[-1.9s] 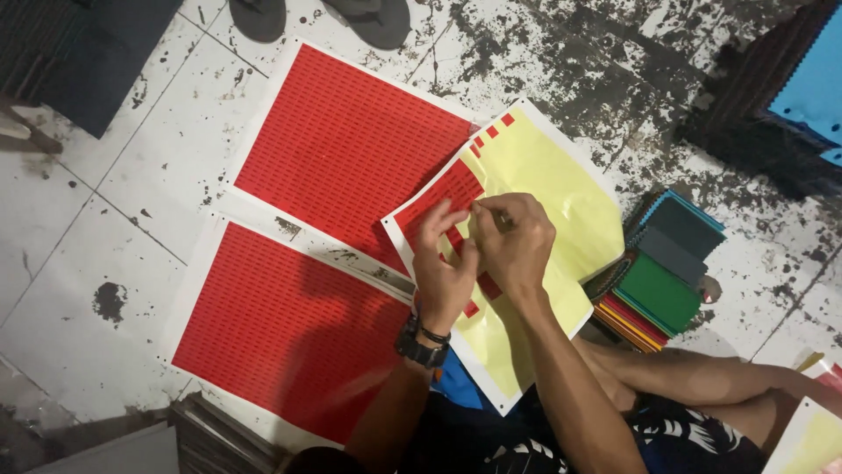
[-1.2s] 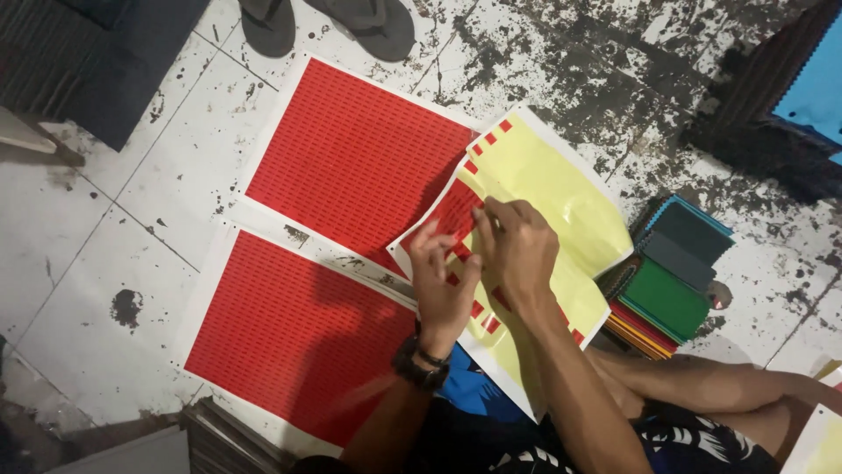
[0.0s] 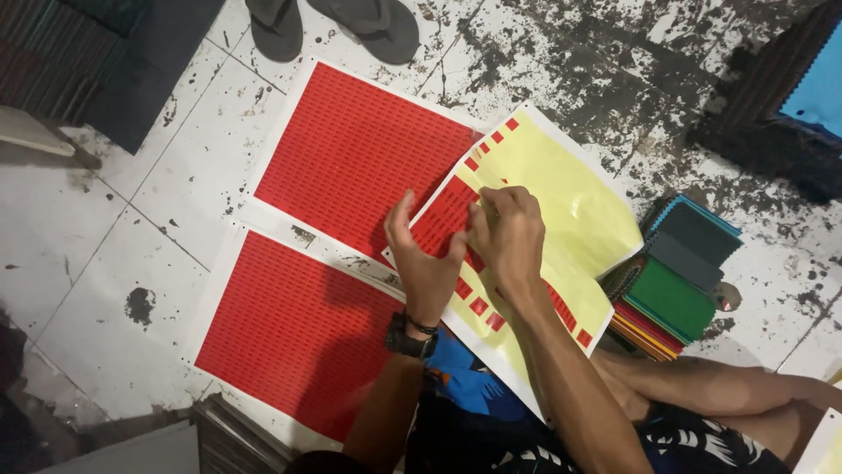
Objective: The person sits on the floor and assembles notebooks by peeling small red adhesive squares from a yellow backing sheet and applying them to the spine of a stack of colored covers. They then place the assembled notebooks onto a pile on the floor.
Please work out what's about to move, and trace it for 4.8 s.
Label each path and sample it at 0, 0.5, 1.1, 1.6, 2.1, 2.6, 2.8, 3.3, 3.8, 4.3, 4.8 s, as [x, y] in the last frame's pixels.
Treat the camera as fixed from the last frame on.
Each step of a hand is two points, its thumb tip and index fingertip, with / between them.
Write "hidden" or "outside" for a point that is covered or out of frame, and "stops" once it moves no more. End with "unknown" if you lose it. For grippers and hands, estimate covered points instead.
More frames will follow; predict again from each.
yellow backing sheet with red stickers: [524, 250] [527, 250] [527, 243] [526, 245] [525, 237] [531, 239] [525, 243] [525, 237] [525, 237] [525, 238] [528, 219]
left hand: [464, 238]/[412, 193] [476, 238]/[438, 193] [460, 244]/[441, 195] [472, 222]/[404, 188] [443, 228]/[398, 191] [468, 243]/[429, 196] [470, 243]/[431, 197] [374, 234]/[358, 209] [396, 207]/[367, 193] [414, 201]/[378, 181] [351, 219]/[362, 189]
right hand: [474, 207]/[484, 197] [477, 209]/[477, 208] [472, 210]/[469, 210] [486, 215]/[473, 208] [470, 211]/[469, 198] [469, 212]/[476, 200] [474, 213]/[474, 206] [434, 273]/[442, 258] [454, 211]/[457, 212] [458, 197]/[469, 183] [440, 207]/[444, 205]

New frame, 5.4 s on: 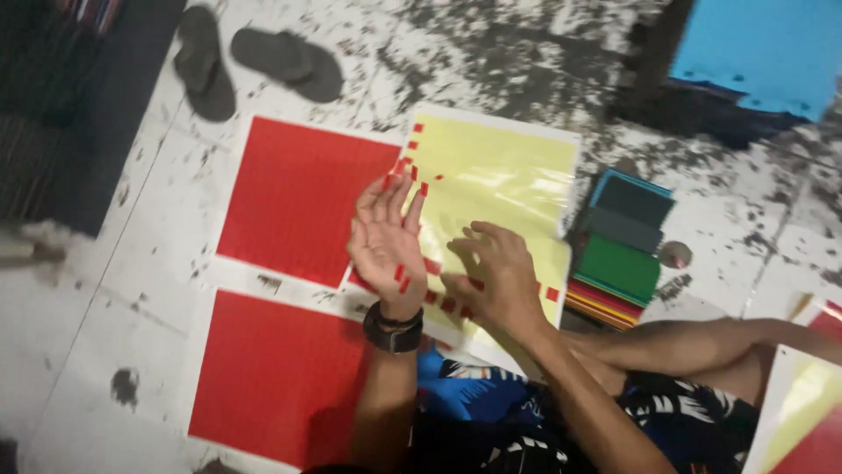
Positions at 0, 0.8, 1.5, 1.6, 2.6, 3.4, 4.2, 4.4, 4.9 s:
small red sticker: hidden [674, 215] [699, 206] [665, 199] hidden [614, 187] hidden hidden hidden
left hand: [352, 222]/[375, 184] [666, 188]/[680, 214] [621, 188]/[626, 181] [601, 187]/[604, 182] [595, 189]/[611, 188] [582, 174]/[599, 167] [598, 196]/[627, 162] [599, 191]/[600, 185] [600, 198]/[608, 193]
right hand: [448, 275]/[453, 242] [682, 226]/[684, 214] [704, 213]/[703, 215] [669, 205]/[666, 203] [617, 195]/[617, 199] [636, 198]/[639, 189] [630, 201]/[625, 201] [626, 198]/[622, 199] [613, 199]/[613, 207]

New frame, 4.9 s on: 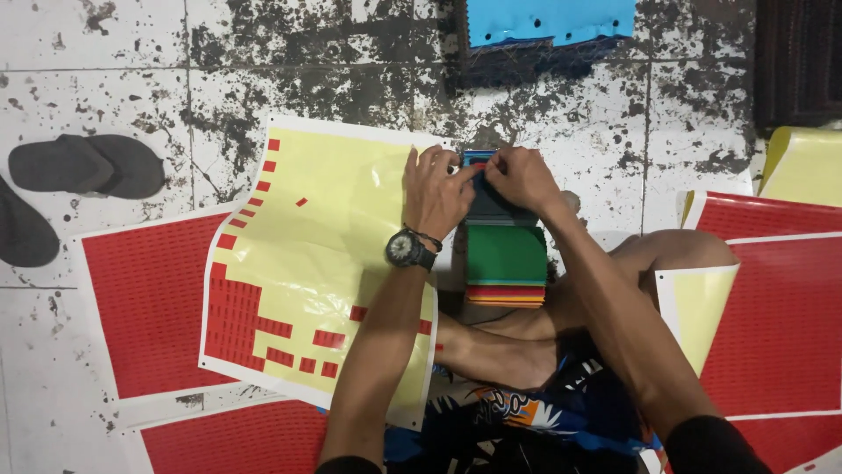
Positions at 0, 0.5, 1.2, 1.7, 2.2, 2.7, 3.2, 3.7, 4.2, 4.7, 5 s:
small red sticker: hidden hidden [478, 182] hidden hidden hidden [476, 182] [480, 161] stops
left hand: [468, 181]/[474, 173] [466, 183]/[474, 170] [465, 178]/[458, 130] [467, 182]/[477, 178] [462, 182]/[474, 172] [454, 176]/[467, 160] [454, 169]/[454, 132] [469, 181]/[476, 175] [466, 182]/[475, 170] [465, 182]/[477, 169] [462, 178]/[470, 161]
right hand: [486, 171]/[490, 177] [502, 173]/[506, 168] [491, 175]/[487, 170] [489, 166]/[487, 169] [486, 176]/[491, 177] [495, 168]/[502, 162] [491, 185]/[486, 178] [487, 163]/[486, 163] [489, 165]/[492, 170] [497, 164]/[498, 154] [500, 163]/[503, 158]

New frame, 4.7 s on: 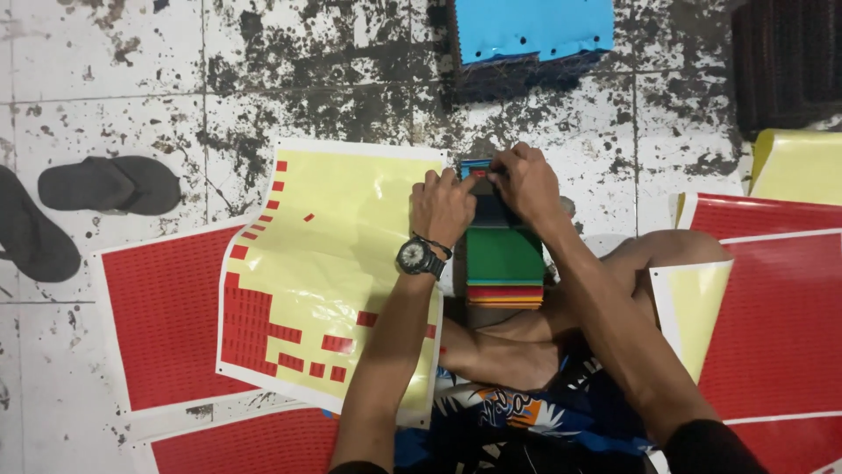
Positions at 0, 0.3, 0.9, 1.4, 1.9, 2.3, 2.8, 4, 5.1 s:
small red sticker: hidden hidden hidden [468, 213] [479, 176] hidden hidden hidden hidden
small red sticker: hidden hidden hidden hidden hidden hidden hidden [470, 213] [476, 171]
left hand: [465, 194]/[476, 181] [462, 190]/[469, 174] [453, 167]/[468, 154] [450, 168]/[453, 160] [469, 194]/[473, 187] [466, 195]/[477, 179] [468, 194]/[481, 178] [458, 163]/[468, 153] [469, 187]/[470, 175]
right hand: [495, 177]/[496, 168] [498, 176]/[501, 171] [480, 211]/[472, 201] [479, 215]/[476, 213] [484, 179]/[484, 181] [485, 178]/[490, 182] [500, 177]/[500, 170] [476, 218]/[472, 214] [486, 175]/[485, 177]

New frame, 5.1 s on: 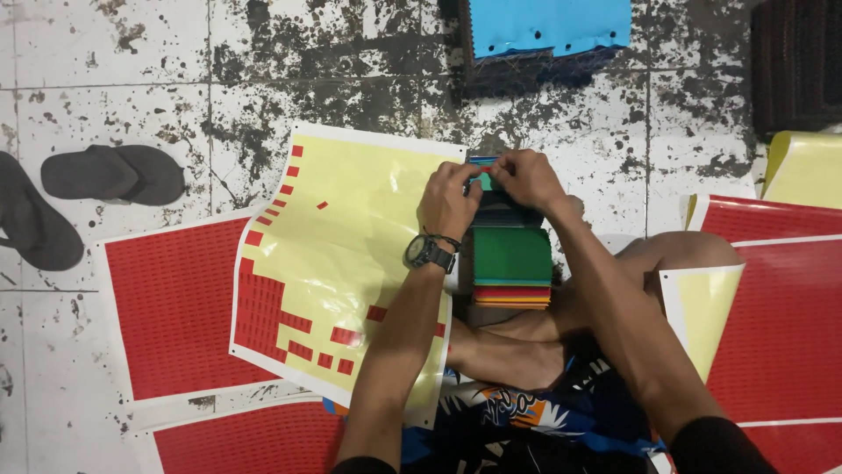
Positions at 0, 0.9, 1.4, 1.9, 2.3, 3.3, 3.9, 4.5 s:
multicolored swatch stack with blue cover: [510, 232] [511, 229] [509, 233] [509, 231] [509, 230] [506, 256] stops
left hand: [476, 184]/[478, 172] [472, 181]/[477, 152] [479, 202]/[484, 198] [470, 205]/[479, 172] [488, 195]/[477, 165] [506, 248]/[512, 216] [510, 245]/[517, 232] [508, 248]/[515, 234]
right hand: [494, 172]/[492, 174] [515, 175]/[516, 165] [508, 230]/[494, 184] [510, 198]/[489, 147] [508, 172]/[494, 146] [503, 290]/[507, 268] [506, 274]/[501, 278] [511, 278]/[506, 278]

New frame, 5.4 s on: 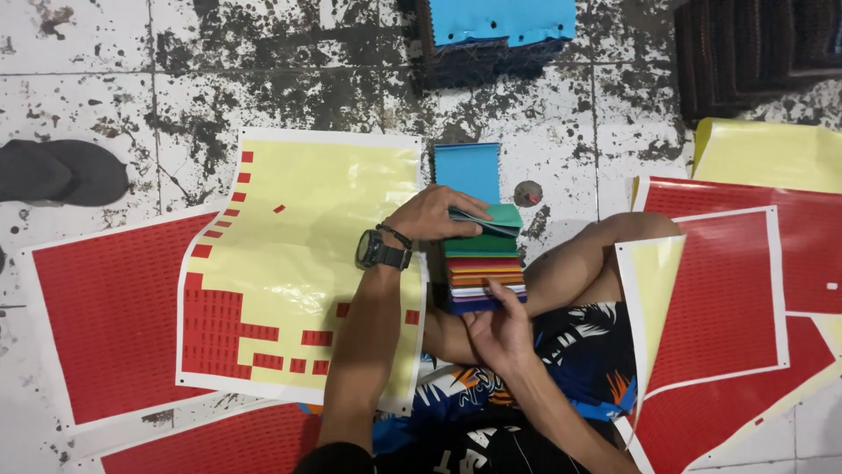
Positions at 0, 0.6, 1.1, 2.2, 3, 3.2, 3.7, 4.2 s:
multicolored swatch stack with blue cover: [484, 255] [476, 214] [477, 180] [472, 228] outside outside outside outside
left hand: [484, 230]/[491, 216] [452, 162]/[447, 137] [467, 200]/[455, 135] [471, 267]/[432, 224] [565, 74]/[536, 50] [554, 34]/[514, 48] [538, 13]/[504, 62] [530, 17]/[502, 50]
right hand: [490, 275]/[490, 271] [495, 184]/[497, 165] [481, 202]/[497, 167] [471, 182]/[470, 160] outside outside outside outside

